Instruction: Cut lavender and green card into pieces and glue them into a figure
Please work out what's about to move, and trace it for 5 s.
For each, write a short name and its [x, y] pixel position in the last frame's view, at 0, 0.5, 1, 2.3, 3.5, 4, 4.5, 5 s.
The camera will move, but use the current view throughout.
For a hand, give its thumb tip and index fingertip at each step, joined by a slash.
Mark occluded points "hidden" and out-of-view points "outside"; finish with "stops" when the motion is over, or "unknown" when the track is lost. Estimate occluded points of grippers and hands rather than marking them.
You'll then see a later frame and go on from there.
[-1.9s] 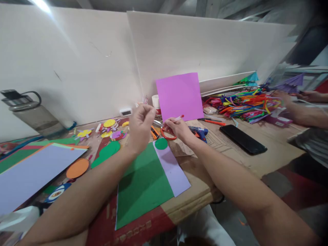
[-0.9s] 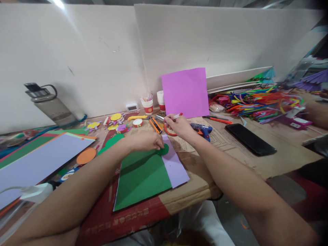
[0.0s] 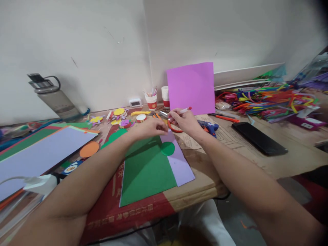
left hand: [167, 135]/[168, 134] [164, 124]/[162, 126] [165, 146]/[164, 145] [167, 151]/[162, 147] [168, 146]/[161, 145] [166, 150]/[162, 147] stops

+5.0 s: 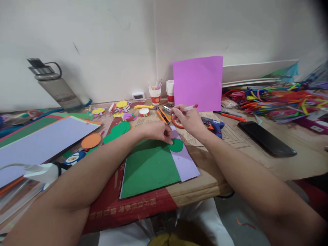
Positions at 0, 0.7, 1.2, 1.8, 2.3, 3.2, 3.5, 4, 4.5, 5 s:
green card sheet: [150, 167] [150, 167] [150, 167] [150, 167] [150, 167] [149, 166] [150, 166] [155, 161] stops
lavender card sheet: [184, 161] [184, 161] [184, 161] [184, 161] [184, 161] [184, 161] [184, 161] [187, 157] [185, 153] [186, 153]
left hand: [171, 144]/[166, 141] [171, 144]/[165, 141] [170, 145]/[166, 142] [169, 145]/[166, 142] [169, 145]/[166, 142] [164, 132]/[158, 130] [161, 136]/[158, 129] [165, 131]/[161, 125] [166, 127]/[163, 124] [171, 145]/[171, 138]

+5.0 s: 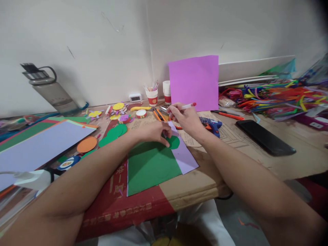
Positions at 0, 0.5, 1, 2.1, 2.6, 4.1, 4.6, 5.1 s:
left hand: [168, 146]/[169, 140] [170, 141]/[168, 139] [169, 144]/[170, 140] [170, 144]/[171, 140] [170, 143]/[172, 139] [173, 133]/[173, 136] [169, 144]/[172, 142] [169, 140]/[170, 139]

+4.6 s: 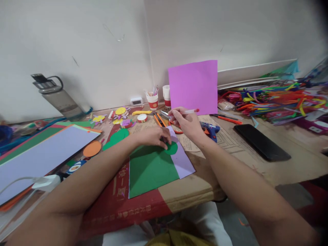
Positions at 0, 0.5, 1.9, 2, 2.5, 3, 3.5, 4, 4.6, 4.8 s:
left hand: [169, 149]/[171, 147] [168, 144]/[169, 143] [166, 143]/[168, 149] [166, 143]/[168, 149] [169, 149]/[169, 153] [163, 140]/[166, 149] [166, 144]/[168, 151] [168, 148]/[169, 151] stops

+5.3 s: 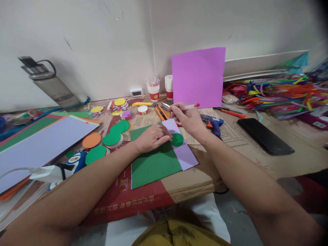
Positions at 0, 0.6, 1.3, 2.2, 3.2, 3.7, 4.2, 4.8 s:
left hand: [171, 138]/[173, 143] [172, 140]/[173, 143] [170, 139]/[174, 142] [167, 135]/[171, 140] [158, 125]/[164, 134] [170, 142]/[171, 145] [171, 144]/[171, 144] [173, 146]/[171, 144]

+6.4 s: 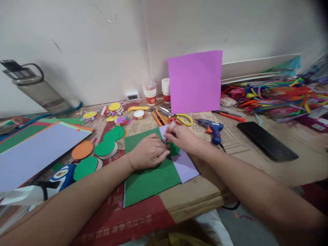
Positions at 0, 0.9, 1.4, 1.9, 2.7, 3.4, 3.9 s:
right hand: [165, 134]/[166, 139] [167, 133]/[169, 138] [169, 133]/[171, 138] [170, 133]/[173, 137] [173, 133]/[179, 139] [174, 136]/[179, 141] [175, 139]/[179, 144]

